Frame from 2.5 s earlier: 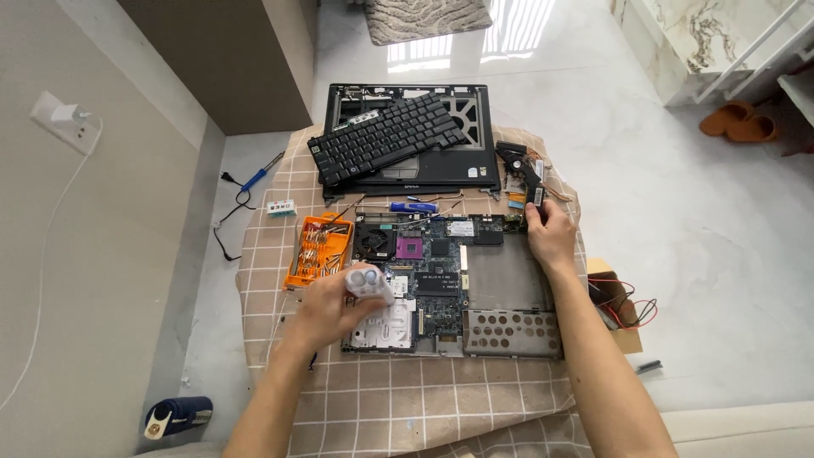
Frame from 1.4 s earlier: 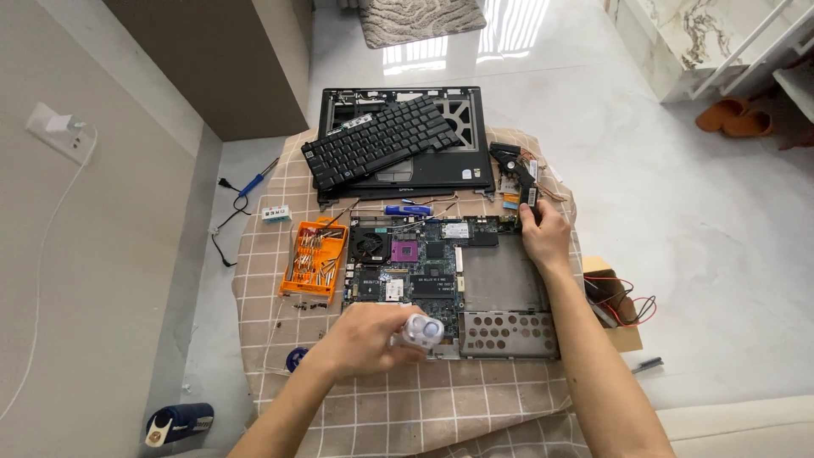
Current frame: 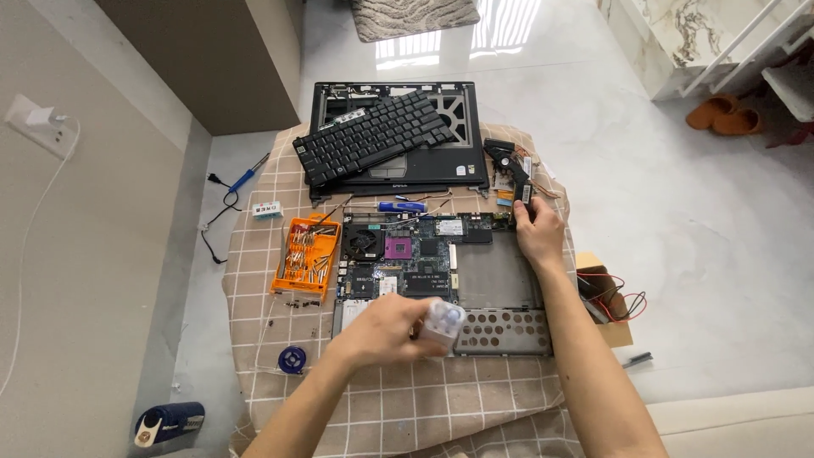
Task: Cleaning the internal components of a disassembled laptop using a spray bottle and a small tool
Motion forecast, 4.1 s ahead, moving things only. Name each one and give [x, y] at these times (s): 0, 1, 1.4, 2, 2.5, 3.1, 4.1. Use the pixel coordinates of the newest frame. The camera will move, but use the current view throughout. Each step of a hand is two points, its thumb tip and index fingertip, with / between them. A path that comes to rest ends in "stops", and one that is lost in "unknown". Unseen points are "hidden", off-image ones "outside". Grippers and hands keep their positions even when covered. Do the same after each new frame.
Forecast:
white cleaning brush tool: [439, 326] [449, 283] [460, 315] [504, 330] [535, 321] [556, 322] [542, 277]
black RAM stick with white label: [523, 191] [524, 191] [523, 192] [523, 192] [528, 198] [531, 199] [565, 204]
left hand: [447, 355]/[446, 325] [466, 310]/[459, 282] [472, 343]/[466, 315] [506, 359]/[497, 330] [545, 346]/[538, 313] [565, 354]/[550, 318] [554, 296]/[531, 276]
right hand: [518, 204]/[520, 214] [519, 202]/[521, 215] [519, 203]/[521, 213] [518, 203]/[526, 219] [523, 208]/[531, 227] [527, 209]/[526, 220] [564, 202]/[554, 207]

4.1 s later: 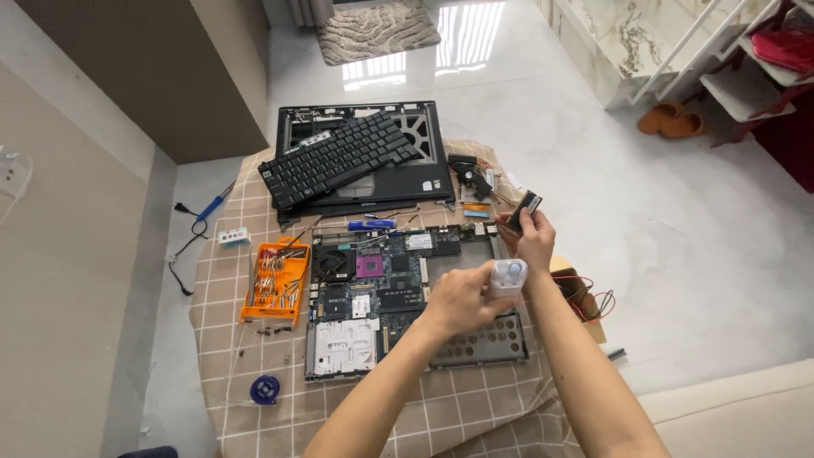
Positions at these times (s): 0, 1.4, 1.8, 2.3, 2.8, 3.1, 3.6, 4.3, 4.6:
white cleaning brush tool: [505, 281] [459, 256] [443, 271] [459, 246] [486, 269] [481, 229] [488, 243] [517, 268] [506, 214]
left hand: [517, 299]/[495, 282] [464, 272]/[453, 253] [461, 287]/[437, 273] [467, 261]/[458, 239] [500, 288]/[480, 270] [490, 245]/[477, 226] [505, 262]/[490, 244] [529, 282]/[511, 264] [514, 234]/[498, 217]

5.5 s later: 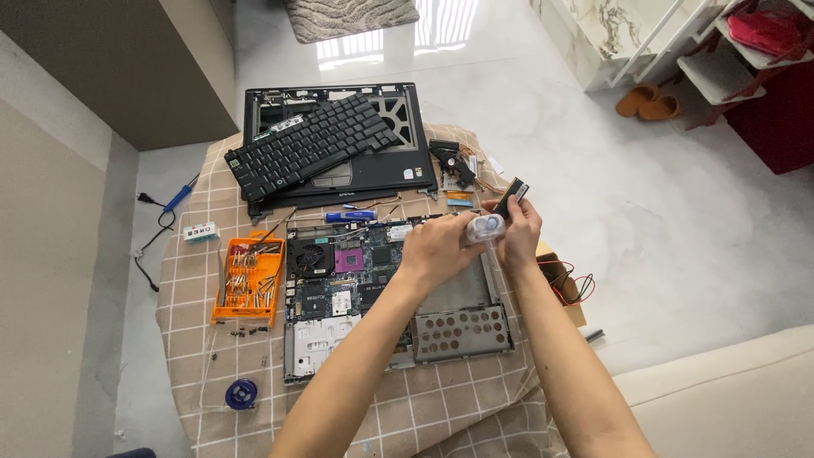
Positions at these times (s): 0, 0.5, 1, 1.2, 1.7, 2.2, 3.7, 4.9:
white cleaning brush tool: [482, 230] [460, 187] [475, 203] [470, 195] [461, 205] [439, 205] [378, 211] [394, 207]
left hand: [486, 250]/[478, 226] [465, 206]/[451, 189] [465, 220]/[462, 205] [469, 216]/[462, 198] [449, 229]/[447, 206] [448, 229]/[433, 212] [397, 230]/[377, 218] [409, 224]/[390, 209]

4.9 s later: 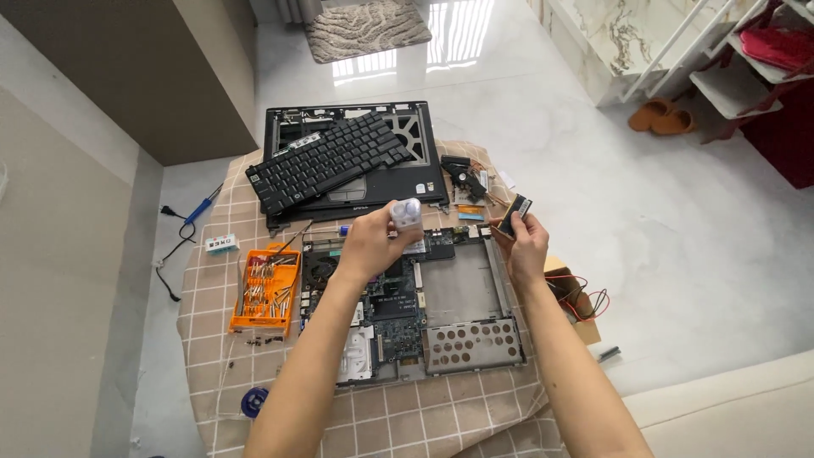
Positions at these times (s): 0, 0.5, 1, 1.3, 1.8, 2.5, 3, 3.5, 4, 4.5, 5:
white cleaning brush tool: [407, 220] [371, 223] [390, 269] [345, 246] [355, 231] [354, 261] [351, 254] [285, 305] [374, 284] [381, 323] [335, 329]
left hand: [422, 236]/[403, 222] [382, 245]/[361, 229] [401, 282]/[388, 268] [365, 261]/[345, 251] [375, 243]/[352, 236] [373, 280]/[356, 266] [371, 264]/[357, 244] [304, 320]/[294, 301] [393, 304]/[383, 281] [399, 340]/[397, 313] [354, 353]/[348, 332]

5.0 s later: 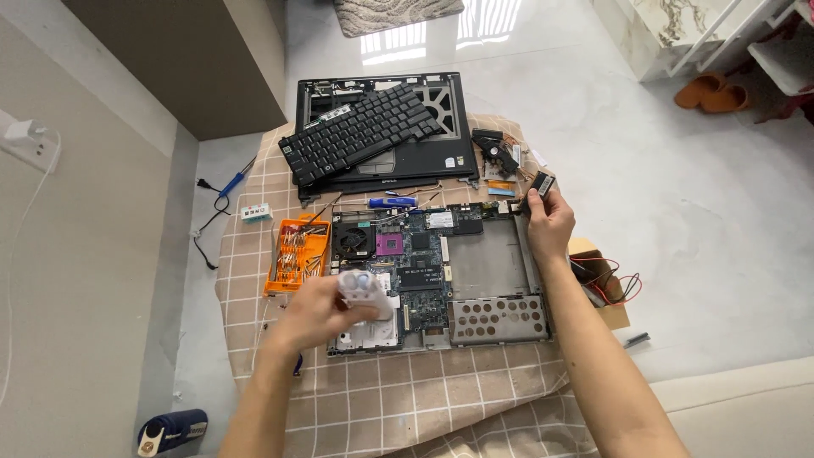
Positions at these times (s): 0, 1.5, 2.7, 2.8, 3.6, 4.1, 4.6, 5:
white cleaning brush tool: [365, 293] [352, 250] [439, 288] [430, 296] [351, 323] [414, 305] [448, 325] [356, 332]
left hand: [383, 316]/[377, 296] [368, 266]/[356, 247] [458, 309]/[448, 283] [448, 318]/[443, 290] [371, 340]/[366, 322] [426, 324]/[422, 299] [457, 339]/[456, 311] [364, 350]/[374, 325]

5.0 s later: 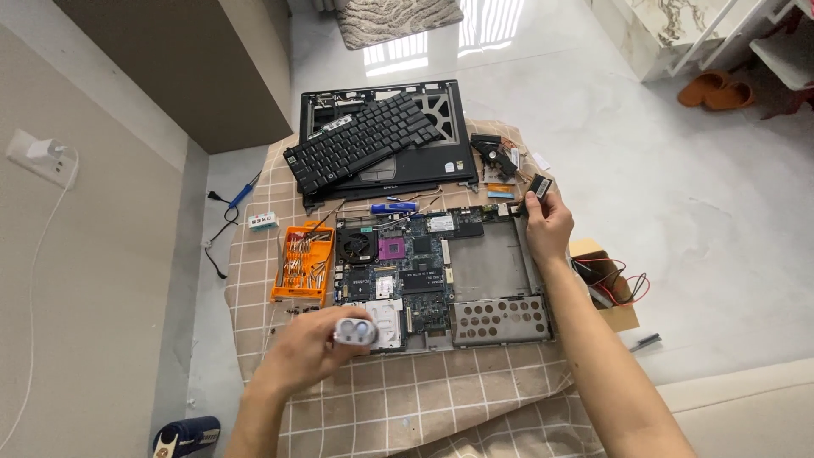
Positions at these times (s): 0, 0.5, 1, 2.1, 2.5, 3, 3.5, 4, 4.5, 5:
white cleaning brush tool: [356, 332] [404, 324] [432, 325] [399, 295] [401, 280] [421, 264] [421, 262] [436, 254] [453, 242] [501, 229]
black RAM stick with white label: [538, 188] [535, 188] [550, 205] hidden hidden hidden hidden hidden hidden [503, 271]
clear plastic cap: hidden hidden hidden [363, 288] [369, 283] [345, 270] hidden hidden hidden [346, 273]
slim clear spray bottle: hidden hidden hidden hidden hidden hidden [391, 254] [344, 247] [343, 252] [418, 276]
left hand: [364, 349]/[373, 325] [414, 347]/[421, 319] [447, 334]/[442, 302] [381, 297]/[371, 278] [380, 295]/[362, 271] [366, 272]/[354, 249] [391, 263]/[384, 246] [322, 254]/[331, 238] [329, 257]/[357, 256] [432, 287]/[432, 281]
right hand: [529, 194]/[530, 208] [529, 194]/[529, 208] [547, 206]/[555, 221] [412, 315]/[416, 299] [417, 294]/[420, 273] [433, 282]/[431, 261] [429, 284]/[429, 262] [442, 272]/[447, 253] [454, 259]/[457, 245] [506, 247]/[484, 242]

